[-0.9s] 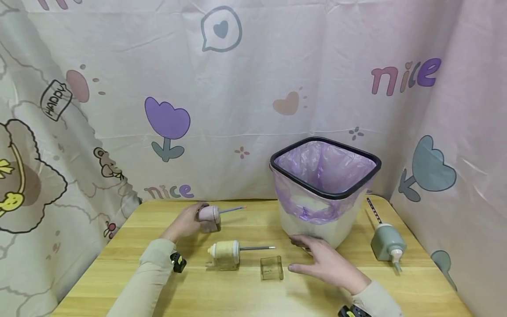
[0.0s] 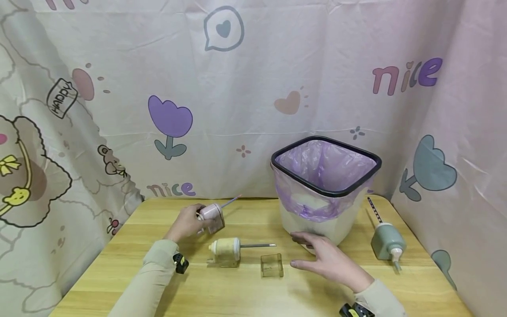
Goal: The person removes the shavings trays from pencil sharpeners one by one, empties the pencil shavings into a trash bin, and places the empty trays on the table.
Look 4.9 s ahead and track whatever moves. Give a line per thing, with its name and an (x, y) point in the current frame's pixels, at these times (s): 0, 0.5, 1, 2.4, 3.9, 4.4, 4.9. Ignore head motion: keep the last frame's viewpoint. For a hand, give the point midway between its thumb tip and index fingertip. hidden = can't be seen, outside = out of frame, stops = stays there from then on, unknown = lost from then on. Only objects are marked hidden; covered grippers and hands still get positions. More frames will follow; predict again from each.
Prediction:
pink pencil sharpener with blue pencil: (211, 217) (214, 209) (217, 205) (231, 208) (257, 224) (266, 229) (270, 232)
clear gray shavings tray: hidden hidden hidden (241, 220) (267, 237) (273, 244) (278, 247)
left hand: (204, 218) (206, 210) (208, 205) (224, 209) (252, 226) (261, 230) (266, 233)
right hand: (286, 250) (285, 247) (282, 245) (278, 243) stops

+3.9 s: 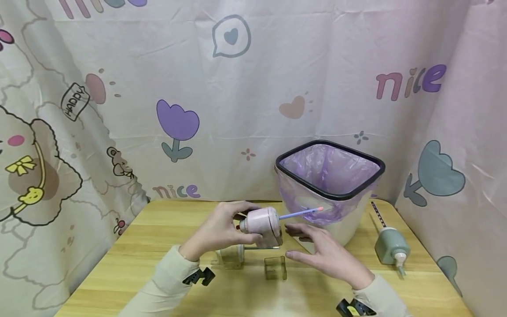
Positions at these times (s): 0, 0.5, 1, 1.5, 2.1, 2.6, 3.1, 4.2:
pink pencil sharpener with blue pencil: (262, 225) (271, 230) (275, 233) (279, 236) (279, 237) (280, 237) (280, 235) (275, 232)
clear gray shavings tray: (272, 238) (278, 245) (282, 247) (286, 251) (287, 251) (292, 247) (294, 246) (297, 241)
left hand: (257, 227) (266, 231) (271, 234) (274, 237) (274, 240) (274, 237) (274, 236) (270, 233)
right hand: (282, 241) (283, 241) (283, 241) (287, 244) (287, 248) (293, 246) (294, 245) (297, 241)

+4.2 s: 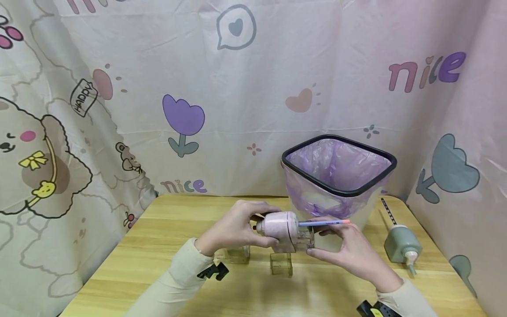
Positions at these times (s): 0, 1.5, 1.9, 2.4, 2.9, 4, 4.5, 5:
pink pencil sharpener with blue pencil: (280, 229) (275, 225) (269, 224) (257, 222) (249, 220) (228, 211) (215, 210) (209, 214)
clear gray shavings tray: (302, 239) (305, 234) (305, 234) (305, 235) (310, 234) (316, 236) stops
left hand: (275, 230) (270, 226) (265, 223) (253, 223) (246, 222) (223, 211) (210, 210) (204, 215)
right hand: (303, 239) (311, 239) (311, 238) (311, 238) (314, 237) (320, 240) stops

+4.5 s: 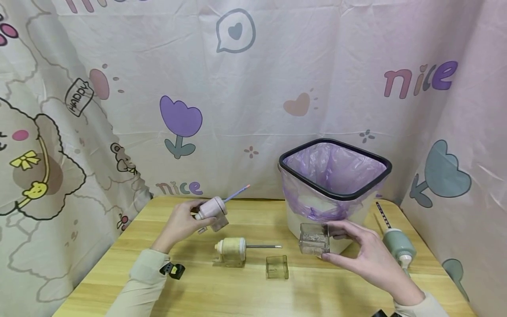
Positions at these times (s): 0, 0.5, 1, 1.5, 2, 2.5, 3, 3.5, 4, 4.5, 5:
pink pencil sharpener with blue pencil: (212, 212) (207, 216) (205, 222) (204, 223) stops
clear gray shavings tray: (314, 239) (315, 238) (316, 238) (318, 237) (319, 237) (320, 236) (323, 234) (330, 226) (335, 212) (346, 197) (351, 179)
left hand: (207, 213) (200, 217) (198, 223) (197, 225) (198, 226) (198, 226) (211, 203) (238, 185) (262, 175) (275, 170) (280, 164)
right hand: (319, 243) (320, 242) (321, 242) (323, 242) (325, 242) (326, 241) (328, 238) (337, 231) (343, 219) (354, 202) (359, 184)

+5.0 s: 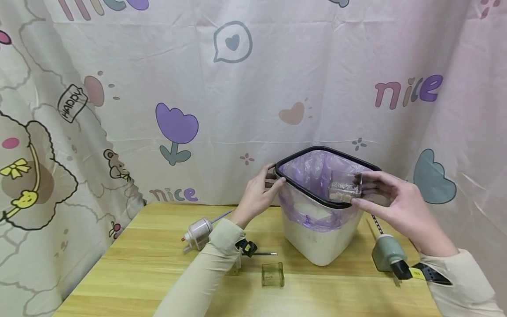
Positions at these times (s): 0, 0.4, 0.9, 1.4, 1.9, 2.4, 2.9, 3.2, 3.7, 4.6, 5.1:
clear gray shavings tray: (345, 187) (347, 178) (347, 172) stops
right hand: (353, 191) (354, 182) (353, 174) (348, 170) (343, 169) (344, 169) (342, 172) (340, 175) (341, 168) (341, 162) (342, 171)

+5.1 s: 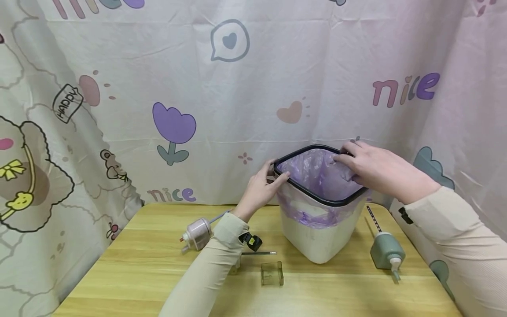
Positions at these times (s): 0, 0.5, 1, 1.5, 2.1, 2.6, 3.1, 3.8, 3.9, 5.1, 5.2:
clear gray shavings tray: (343, 169) (347, 169) (348, 167) (337, 166) (316, 175) (296, 180) (276, 193) (255, 205) (253, 206) (238, 219) (238, 220)
left hand: (279, 166) (278, 166) (274, 173) (266, 177) (256, 181) (245, 183) (236, 186) (223, 192) (222, 193) (198, 210) (197, 211)
right hand: (340, 169) (347, 170) (348, 169) (340, 170) (316, 175) (297, 182) (277, 195) (255, 205) (253, 205) (237, 219) (237, 221)

